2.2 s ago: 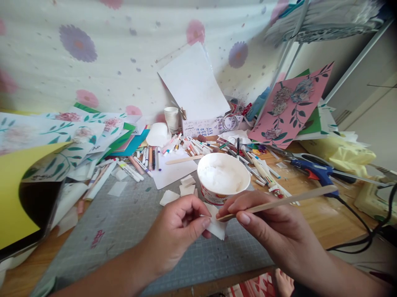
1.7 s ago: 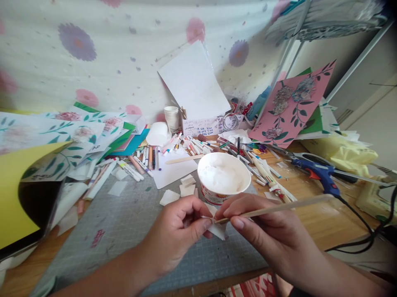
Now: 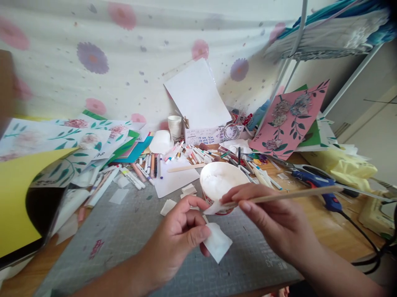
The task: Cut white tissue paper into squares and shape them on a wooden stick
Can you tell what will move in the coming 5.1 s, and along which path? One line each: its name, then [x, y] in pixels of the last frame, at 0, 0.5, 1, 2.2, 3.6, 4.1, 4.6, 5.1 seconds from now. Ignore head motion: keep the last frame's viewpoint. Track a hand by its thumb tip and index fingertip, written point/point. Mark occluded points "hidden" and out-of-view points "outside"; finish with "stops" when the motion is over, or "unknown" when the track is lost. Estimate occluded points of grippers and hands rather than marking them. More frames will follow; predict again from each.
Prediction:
flat wooden stick: [280, 196] [295, 203] [292, 230] [291, 229] [276, 227] [279, 228] [272, 219] [272, 207]
left hand: [210, 226]/[207, 213] [216, 238]/[214, 228] [218, 244]/[215, 231] [211, 238]/[211, 245] [209, 240]/[212, 249] [209, 240]/[212, 242] [213, 243]/[220, 232] [209, 237]/[215, 240]
right hand: [241, 201]/[232, 203] [250, 209]/[244, 212] [246, 242]/[240, 252] [255, 241]/[245, 242] [238, 237]/[228, 242] [239, 238]/[228, 240] [238, 230]/[227, 234] [240, 217]/[232, 218]

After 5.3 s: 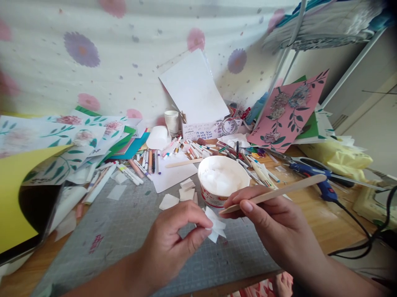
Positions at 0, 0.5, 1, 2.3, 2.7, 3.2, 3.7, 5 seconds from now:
flat wooden stick: [273, 194] [277, 191] [279, 186] [282, 214] [281, 215] [280, 212] [278, 213] [268, 198]
left hand: [208, 228]/[214, 231] [206, 226]/[215, 229] [204, 223]/[210, 224] [207, 224]/[210, 229] [207, 224]/[210, 229] [209, 223]/[211, 227] [208, 225]/[211, 229] [209, 229]/[211, 237]
right hand: [243, 204]/[235, 206] [241, 202]/[233, 205] [245, 195]/[237, 195] [237, 227]/[228, 228] [234, 226]/[227, 229] [235, 224]/[226, 228] [234, 224]/[225, 226] [234, 209]/[226, 212]

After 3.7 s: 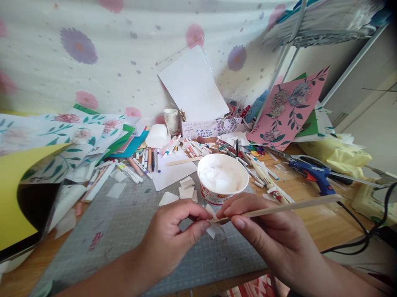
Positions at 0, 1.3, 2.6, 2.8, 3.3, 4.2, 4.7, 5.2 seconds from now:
flat wooden stick: [277, 209] [267, 195] [282, 180] [267, 193] [265, 173] [257, 186] [250, 186] [250, 187]
layered white tissue square: [212, 224] [214, 224] [209, 214] [207, 213] [206, 208] stops
left hand: [208, 222]/[211, 226] [208, 226]/[210, 234] [201, 218]/[204, 223] [202, 217]/[204, 221] [200, 213]/[204, 218] [198, 209]/[200, 212] stops
right hand: [234, 220]/[224, 222] [233, 205]/[226, 209] [240, 191]/[233, 193] [231, 207]/[225, 212] [234, 184]/[226, 187] [224, 201]/[216, 202] [220, 200]/[211, 203] [221, 202]/[213, 207]

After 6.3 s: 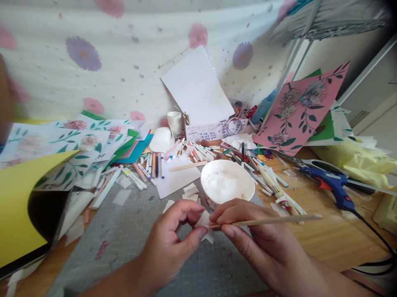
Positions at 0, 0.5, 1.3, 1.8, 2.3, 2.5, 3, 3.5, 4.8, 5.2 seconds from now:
flat wooden stick: [265, 221] [260, 209] [270, 175] [269, 227] [281, 181] [314, 216] [295, 242] [294, 244] [298, 248] [301, 252]
layered white tissue square: [205, 225] [209, 229] [208, 226] [206, 226] [208, 223] [209, 225] [215, 244] [212, 253] [211, 245] [212, 245]
left hand: [202, 227]/[201, 216] [204, 239]/[215, 242] [200, 225]/[202, 229] [202, 220]/[202, 220] [202, 218]/[205, 215] [206, 227]/[208, 228] [220, 258]/[215, 229] [224, 261]/[216, 254] [220, 252]/[221, 262] [222, 252]/[221, 261]
right hand: [226, 229]/[216, 233] [227, 221]/[219, 225] [245, 178]/[240, 181] [229, 229]/[217, 233] [248, 182]/[243, 183] [257, 210]/[248, 209] [262, 251]/[255, 249] [259, 253]/[250, 253] [253, 256]/[243, 258] [254, 259]/[243, 265]

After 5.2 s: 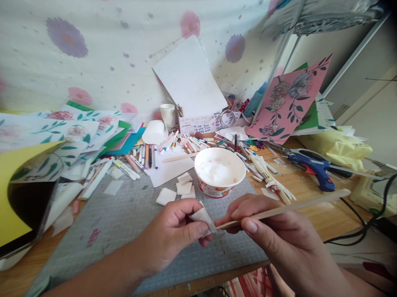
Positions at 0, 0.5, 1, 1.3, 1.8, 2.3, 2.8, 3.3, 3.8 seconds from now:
flat wooden stick: [282, 209] [280, 208] [286, 210] [285, 223] [271, 194] [269, 187] [274, 182] [279, 164] [250, 200]
layered white tissue square: [203, 220] [203, 220] [202, 215] [201, 211] [203, 211] [204, 206] [198, 208] [198, 202] [212, 233]
left hand: [213, 226]/[212, 234] [213, 227]/[211, 235] [198, 221]/[193, 233] [208, 221]/[203, 235] [205, 218]/[199, 233] [202, 213]/[198, 224] [194, 208]/[194, 217] [195, 206]/[191, 216] [207, 237]/[202, 243]
right hand: [242, 223]/[230, 226] [241, 223]/[231, 226] [237, 222]/[226, 226] [230, 231]/[214, 227] [235, 207]/[226, 209] [238, 199]/[231, 202] [245, 190]/[237, 191] [245, 167]/[239, 168] [226, 217]/[221, 228]

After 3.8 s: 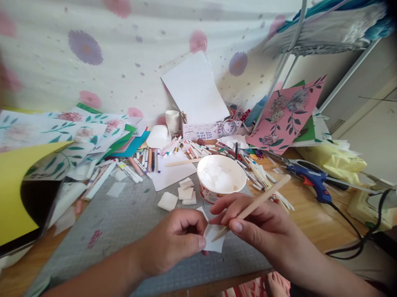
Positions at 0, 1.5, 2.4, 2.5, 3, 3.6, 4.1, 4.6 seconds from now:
flat wooden stick: [252, 207] [282, 216] [281, 219] [281, 220] [280, 222] [283, 225] [285, 224] [285, 222]
layered white tissue square: [214, 238] [208, 232] [208, 237] [208, 237] [207, 237] [207, 238] stops
left hand: [209, 241]/[205, 247] [210, 226]/[208, 231] [211, 230]/[208, 236] [210, 230]/[207, 236] [209, 231]/[206, 234] [210, 230]/[207, 234] [211, 223]/[211, 232] [215, 230]/[213, 234]
right hand: [230, 222]/[224, 232] [242, 225]/[235, 224] [239, 232]/[233, 228] [238, 233]/[233, 230] [235, 235]/[229, 228] [234, 235]/[228, 228] [235, 232]/[228, 231] [236, 230]/[228, 227]

